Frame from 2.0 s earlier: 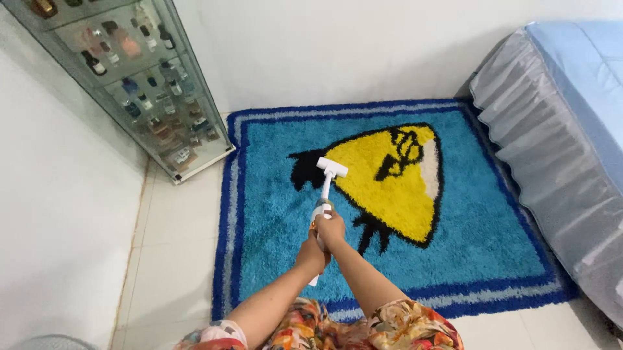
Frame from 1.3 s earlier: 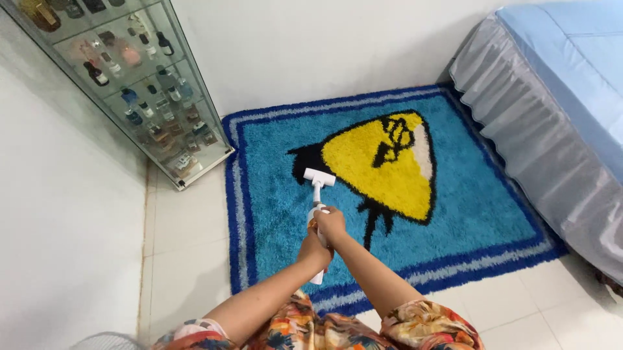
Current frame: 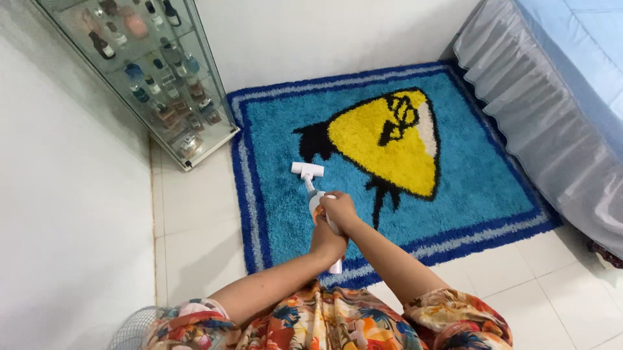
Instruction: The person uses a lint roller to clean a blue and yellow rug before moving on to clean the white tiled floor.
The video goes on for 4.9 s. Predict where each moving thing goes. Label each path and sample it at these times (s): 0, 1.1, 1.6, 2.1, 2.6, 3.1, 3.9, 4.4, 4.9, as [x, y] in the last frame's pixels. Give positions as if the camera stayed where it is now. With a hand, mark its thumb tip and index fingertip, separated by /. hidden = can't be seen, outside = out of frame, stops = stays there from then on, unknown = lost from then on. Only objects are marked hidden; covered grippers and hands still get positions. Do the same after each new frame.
white handheld stick vacuum: [316, 202] [321, 176] [313, 167] [300, 167] [287, 161] [303, 166] [341, 153] [315, 151] [287, 171]
left hand: [347, 232]/[329, 214] [339, 200]/[321, 172] [323, 197]/[315, 163] [291, 190]/[303, 160] [249, 182]/[269, 163] [258, 186]/[280, 166] [301, 167]/[323, 152] [268, 157]/[297, 148] [237, 167]/[271, 160]
right hand: [323, 200]/[323, 195] [327, 159]/[318, 166] [323, 157]/[313, 163] [314, 155]/[304, 158] [280, 153]/[278, 156] [287, 162]/[297, 165] [332, 151]/[338, 157] [308, 147]/[315, 155] [286, 166]/[292, 174]

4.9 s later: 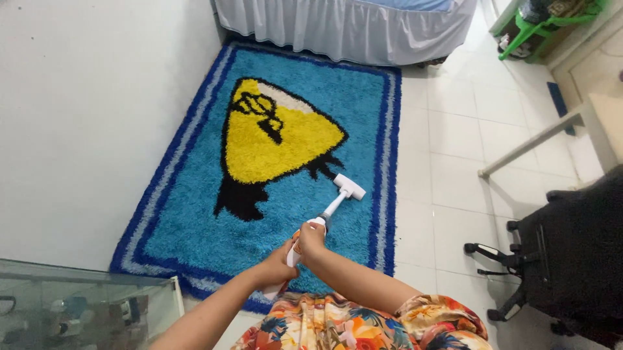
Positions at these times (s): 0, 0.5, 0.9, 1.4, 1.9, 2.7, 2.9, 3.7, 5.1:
white handheld stick vacuum: [316, 224] [329, 220] [344, 203] [354, 187] [346, 210] [331, 231] [328, 227] [338, 212] [320, 228]
left hand: [298, 274]/[303, 234] [313, 271]/[315, 238] [336, 247]/[335, 221] [347, 226]/[345, 207] [332, 253]/[333, 230] [302, 276]/[311, 250] [302, 271]/[312, 246] [318, 251]/[322, 224] [291, 269]/[301, 239]
right hand: [303, 224]/[309, 222] [317, 223]/[322, 221] [335, 205]/[338, 203] [343, 187]/[343, 187] [333, 208]/[332, 209] [314, 226]/[312, 229] [314, 222]/[313, 224] [320, 211]/[326, 210] [296, 219]/[297, 221]

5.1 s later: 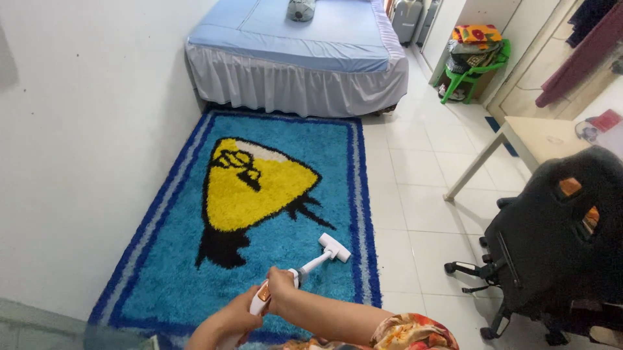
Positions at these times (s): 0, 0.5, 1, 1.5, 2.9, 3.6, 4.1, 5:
white handheld stick vacuum: [291, 278] [287, 285] [283, 281] [289, 260] [273, 303] [297, 286] [295, 301] [296, 317]
left hand: [260, 323]/[271, 292] [257, 333]/[261, 304] [248, 329]/[255, 300] [278, 309]/[276, 279] outside/[255, 333] [299, 341]/[289, 310] outside/[286, 326] outside/[287, 333]
right hand: [268, 273]/[269, 275] [263, 282]/[265, 282] [255, 281]/[263, 278] [275, 266]/[279, 263] [257, 309]/[264, 304] [289, 289]/[290, 287] [285, 303]/[285, 302] [292, 317]/[292, 311]

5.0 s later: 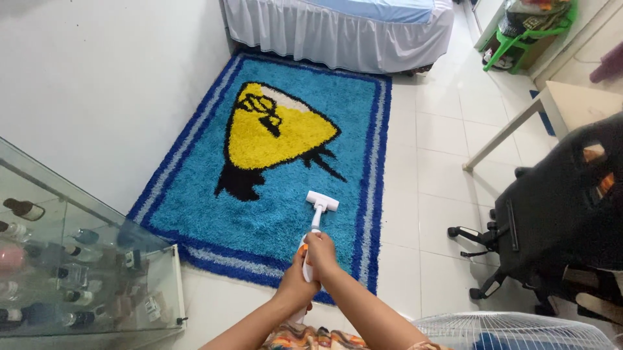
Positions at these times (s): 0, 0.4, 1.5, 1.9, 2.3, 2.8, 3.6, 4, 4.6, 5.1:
white handheld stick vacuum: [311, 236] [312, 231] [315, 233] [325, 240] [333, 238] [345, 223] [345, 225] [338, 242] [340, 239] [344, 231]
left hand: [316, 283]/[302, 246] [317, 273]/[303, 243] [318, 277]/[310, 241] [325, 289]/[316, 250] [330, 285]/[327, 245] [342, 263]/[343, 231] [336, 266]/[340, 231] [317, 286]/[324, 250] [320, 280]/[326, 246] [329, 266]/[329, 240]
right hand: [307, 237]/[308, 234] [304, 231]/[304, 230] [313, 230]/[315, 232] [319, 239]/[321, 240] [329, 238]/[331, 238] [341, 222]/[343, 224] [341, 222]/[341, 224] [330, 236]/[331, 238] [331, 236]/[333, 237] [336, 227]/[340, 230]

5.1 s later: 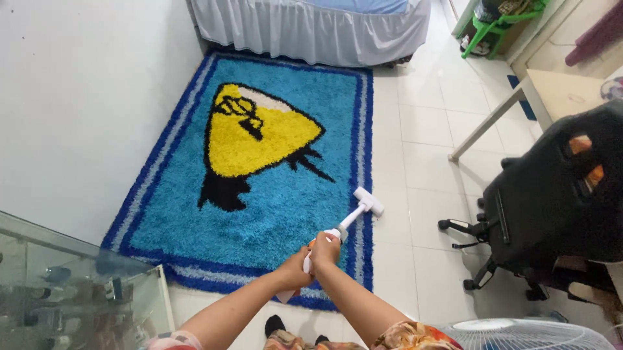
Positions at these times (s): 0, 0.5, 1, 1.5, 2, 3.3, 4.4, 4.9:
white handheld stick vacuum: [330, 235] [315, 220] [282, 213] [272, 207] [259, 178] [289, 163] [291, 157] [310, 144]
left hand: [317, 274]/[316, 247] [290, 251]/[299, 224] [261, 236]/[264, 215] [253, 224]/[255, 207] [251, 196]/[255, 183] [284, 187]/[280, 168] [296, 185]/[284, 168] [322, 171]/[310, 153]
right hand: [322, 232]/[326, 233] [307, 208]/[306, 212] [278, 196]/[273, 201] [271, 187]/[263, 195] [264, 165]/[263, 173] [276, 159]/[277, 160] [285, 158]/[287, 161] [308, 146]/[309, 148]

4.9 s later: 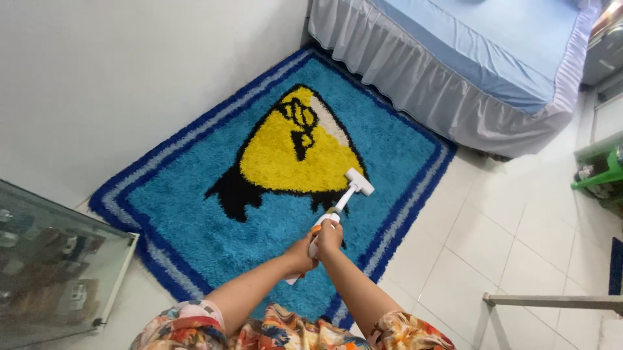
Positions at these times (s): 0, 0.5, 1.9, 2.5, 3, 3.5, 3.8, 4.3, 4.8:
white handheld stick vacuum: [328, 220] [345, 218] [320, 237] [321, 213] [333, 214] [335, 204] [336, 206] [340, 207] [336, 214]
left hand: [318, 262]/[320, 232] [338, 261]/[333, 230] [329, 264]/[323, 229] [331, 231]/[322, 213] [347, 237]/[333, 214] [355, 235]/[337, 215] [350, 240]/[332, 220] [356, 241]/[335, 223] [356, 250]/[334, 231]
right hand: [327, 218]/[330, 219] [336, 215]/[338, 216] [323, 214]/[325, 214] [317, 192]/[325, 190] [328, 198]/[335, 191] [329, 201]/[332, 196] [325, 206]/[329, 201] [334, 214]/[338, 204] [326, 214]/[331, 206]

